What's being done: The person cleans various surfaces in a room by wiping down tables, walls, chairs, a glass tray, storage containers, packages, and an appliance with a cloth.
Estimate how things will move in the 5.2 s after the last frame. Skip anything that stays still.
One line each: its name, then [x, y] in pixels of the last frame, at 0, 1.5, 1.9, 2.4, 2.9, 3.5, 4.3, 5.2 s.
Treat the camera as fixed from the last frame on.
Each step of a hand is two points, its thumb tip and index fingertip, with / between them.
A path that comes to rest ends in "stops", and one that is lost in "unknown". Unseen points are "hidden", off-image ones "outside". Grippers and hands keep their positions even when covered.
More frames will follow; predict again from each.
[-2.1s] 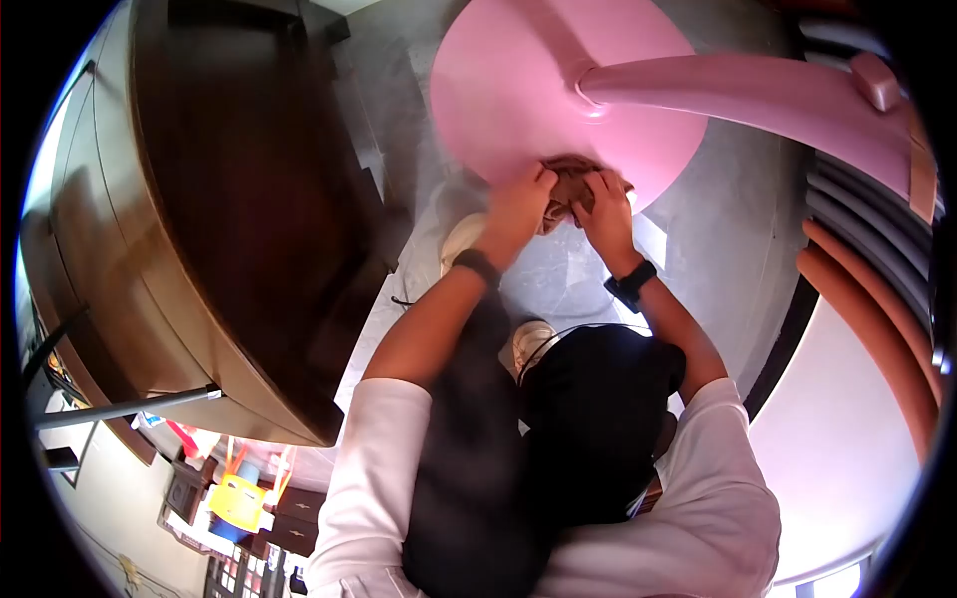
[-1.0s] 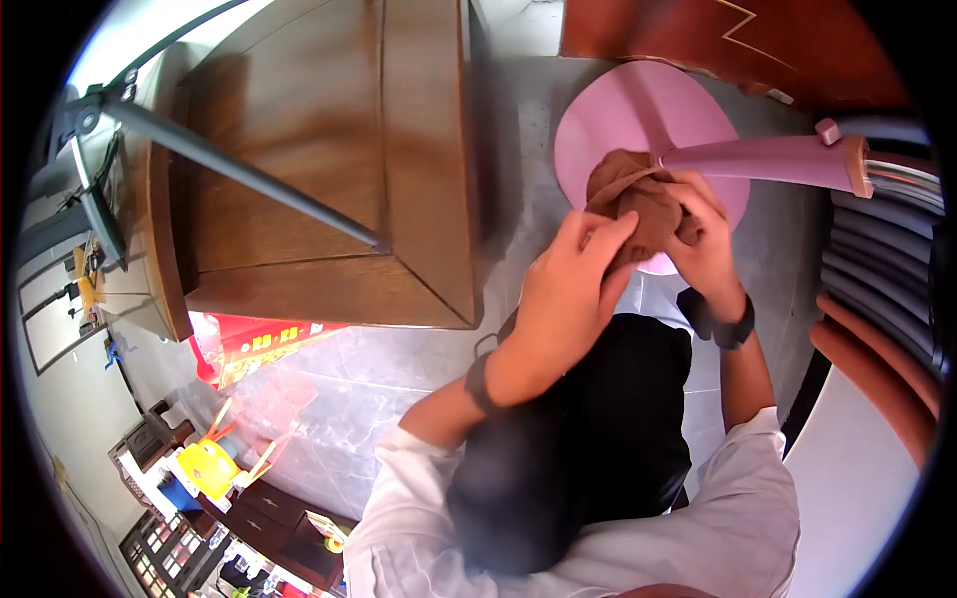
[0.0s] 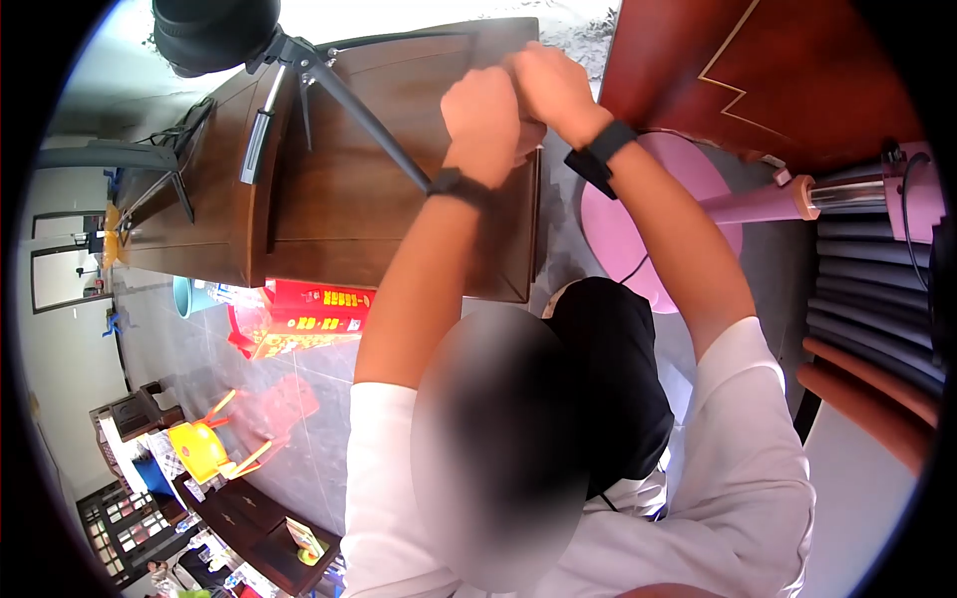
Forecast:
brown cloth: [528, 127] [544, 187] [513, 297] [362, 294] [357, 212] [343, 244] [231, 280] [244, 169]
left hand: [511, 117]/[503, 108] [534, 145]/[521, 138] [491, 287]/[489, 280] [348, 280]/[351, 274] [327, 199]/[337, 202] [319, 227]/[326, 221] [223, 289]/[220, 266] [233, 153]/[241, 137]
right hand: [518, 75]/[507, 72] [549, 130]/[541, 119] [532, 278]/[527, 265] [379, 274]/[375, 267] [365, 178]/[368, 169] [353, 215]/[352, 211] [243, 289]/[239, 276] [250, 156]/[255, 147]

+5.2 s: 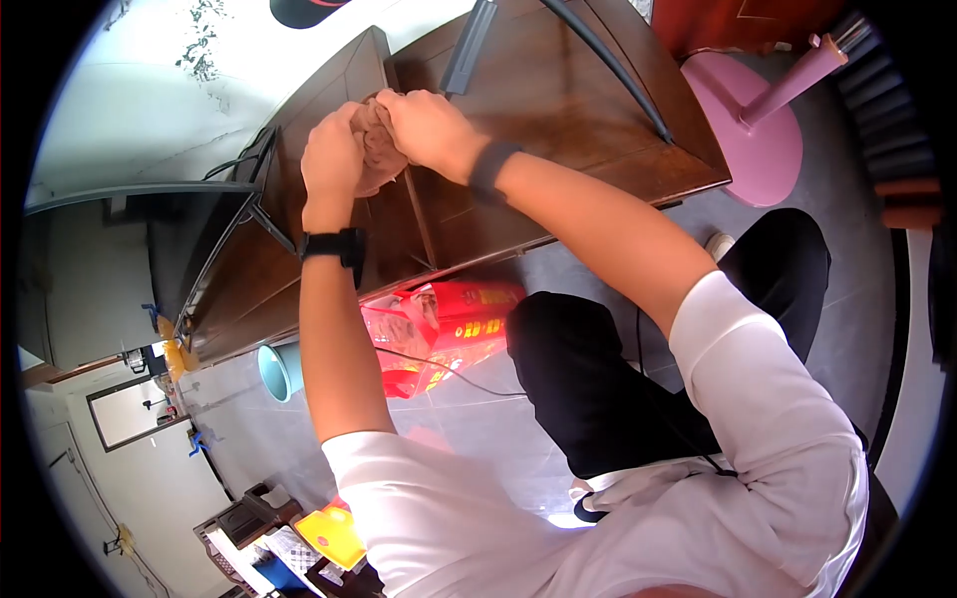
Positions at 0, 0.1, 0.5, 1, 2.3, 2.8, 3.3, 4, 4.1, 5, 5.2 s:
brown cloth: [375, 145] [378, 149] [402, 244] [535, 206] [553, 216] [390, 43] hidden hidden hidden hidden hidden
left hand: [352, 133]/[359, 114] [358, 136]/[365, 117] [376, 236]/[381, 210] [507, 215]/[507, 193] [534, 214]/[538, 193] [475, 169]/[354, 45] unknown
right hand: [388, 121]/[388, 114] [393, 127]/[392, 122] [403, 223]/[404, 212] [550, 195]/[543, 185] [563, 202]/[557, 188] outside unknown

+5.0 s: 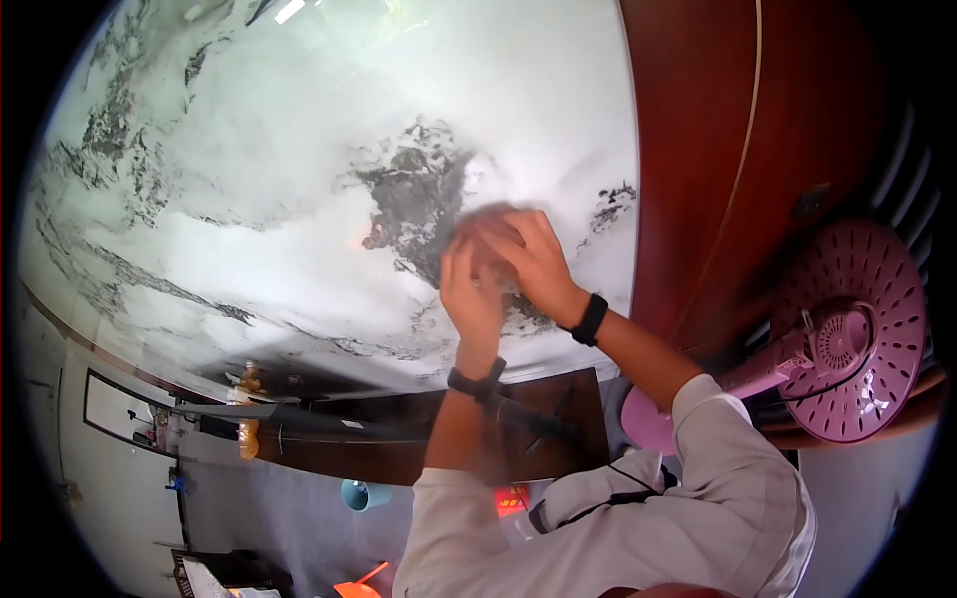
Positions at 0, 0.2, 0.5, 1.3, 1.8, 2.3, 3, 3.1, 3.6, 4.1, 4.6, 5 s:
brown cloth: [492, 236] [520, 196] [613, 189] [622, 116] [619, 198] [520, 261] [363, 223] [385, 202] [436, 260] [353, 139] [544, 203] [609, 213]
left hand: [481, 264]/[473, 236] [505, 222]/[498, 189] [592, 213]/[598, 187] [606, 141]/[609, 104] [605, 222]/[611, 193] [514, 280]/[509, 259] [361, 242]/[342, 216] [383, 226]/[367, 202] [433, 278]/[423, 256] [348, 160]/[329, 134] [529, 228]/[528, 201] [600, 241]/[594, 212]
right hand: [493, 277]/[471, 226] [522, 215]/[519, 183] [619, 216]/[615, 181] [632, 143]/[632, 98] [630, 219]/[622, 189] [534, 273]/[520, 253] [387, 232]/[358, 209] [413, 214]/[383, 189] [460, 269]/[427, 251] [369, 151]/[337, 125] [558, 224]/[544, 194] [625, 234]/[620, 206]

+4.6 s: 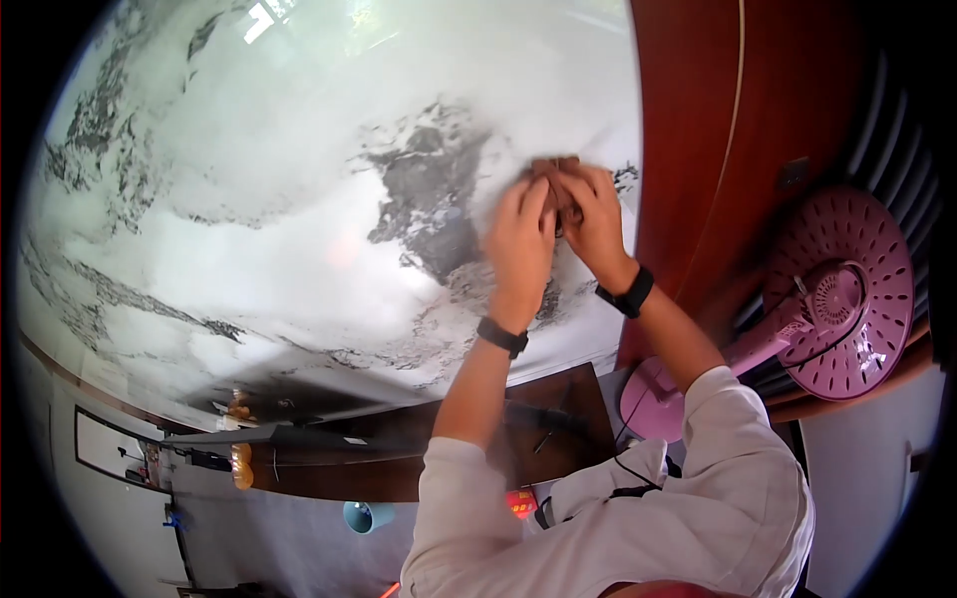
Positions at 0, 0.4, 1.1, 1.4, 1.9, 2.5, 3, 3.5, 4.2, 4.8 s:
brown cloth: [556, 184] [616, 192] [736, 174] [726, 189] [728, 97] [692, 165] [651, 226] [669, 417] [675, 564] outside
left hand: [543, 209]/[542, 181] [608, 220]/[602, 192] [729, 187]/[738, 166] [716, 201]/[722, 174] [713, 100]/[721, 68] [676, 171]/[685, 146] [647, 238]/[652, 219] [664, 423]/[664, 406] [673, 565]/[679, 558] outside
right hand: [569, 205]/[557, 174] [632, 211]/[629, 183] [725, 184]/[735, 161] [712, 197]/[723, 173] [710, 103]/[722, 74] [688, 163]/[692, 137] [645, 240]/[647, 221] [670, 423]/[672, 411] [659, 571]/[690, 562] outside

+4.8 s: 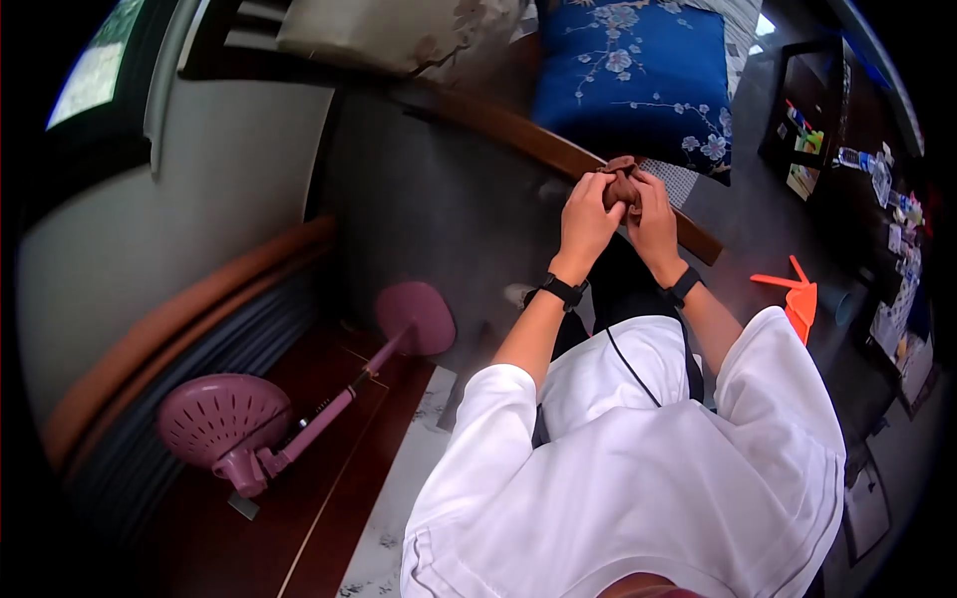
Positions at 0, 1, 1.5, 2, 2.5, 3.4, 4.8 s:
brown cloth: [621, 184] [702, 237] [661, 212] [741, 315] [769, 354] [863, 216] [870, 200]
left hand: [618, 201]/[611, 177] [694, 254]/[696, 229] [652, 224]/[650, 203] [738, 323]/[742, 314] [768, 361]/[770, 348] [862, 221]/[863, 204] [869, 208]/[869, 198]
right hand: [629, 207]/[631, 180] [696, 256]/[714, 240] [661, 233]/[679, 210] [736, 324]/[747, 313] [764, 363]/[771, 356] [861, 227]/[866, 213] [869, 209]/[872, 201]

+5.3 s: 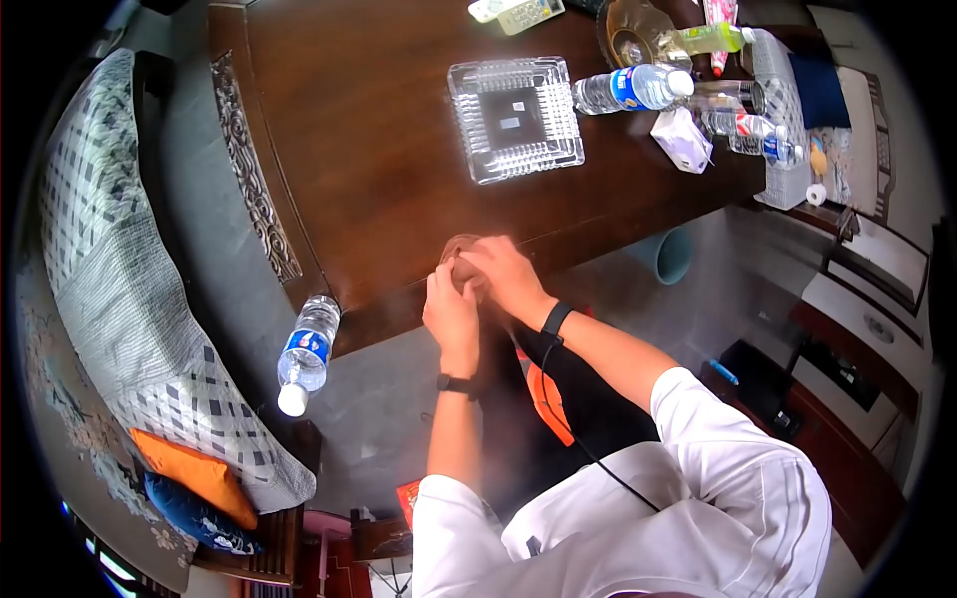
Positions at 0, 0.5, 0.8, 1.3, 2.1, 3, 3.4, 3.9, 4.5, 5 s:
brown cloth: [464, 260] [495, 257] [544, 229] [483, 256] [528, 253] [466, 248] [506, 276] [517, 264] [615, 201] [606, 193]
square glass tray: [514, 118] [514, 118] [514, 118] [514, 118] [514, 118] [514, 118] [514, 118] [514, 118] [499, 122] [529, 196]
left hand: [471, 279]/[451, 259] [500, 279]/[482, 260] [548, 248]/[536, 228] [488, 278]/[471, 263] [533, 275]/[518, 257] [473, 267]/[452, 249] [509, 296]/[493, 277] [507, 275]/[490, 255] [474, 158]/[449, 153] [513, 233]/[483, 207]
right hand: [483, 273]/[465, 255] [515, 270]/[495, 251] [556, 246]/[547, 220] [499, 269]/[487, 252] [548, 266]/[533, 248] [491, 257]/[467, 241] [525, 290]/[507, 271] [536, 275]/[520, 251] [624, 215]/[626, 193] [609, 193]/[619, 173]

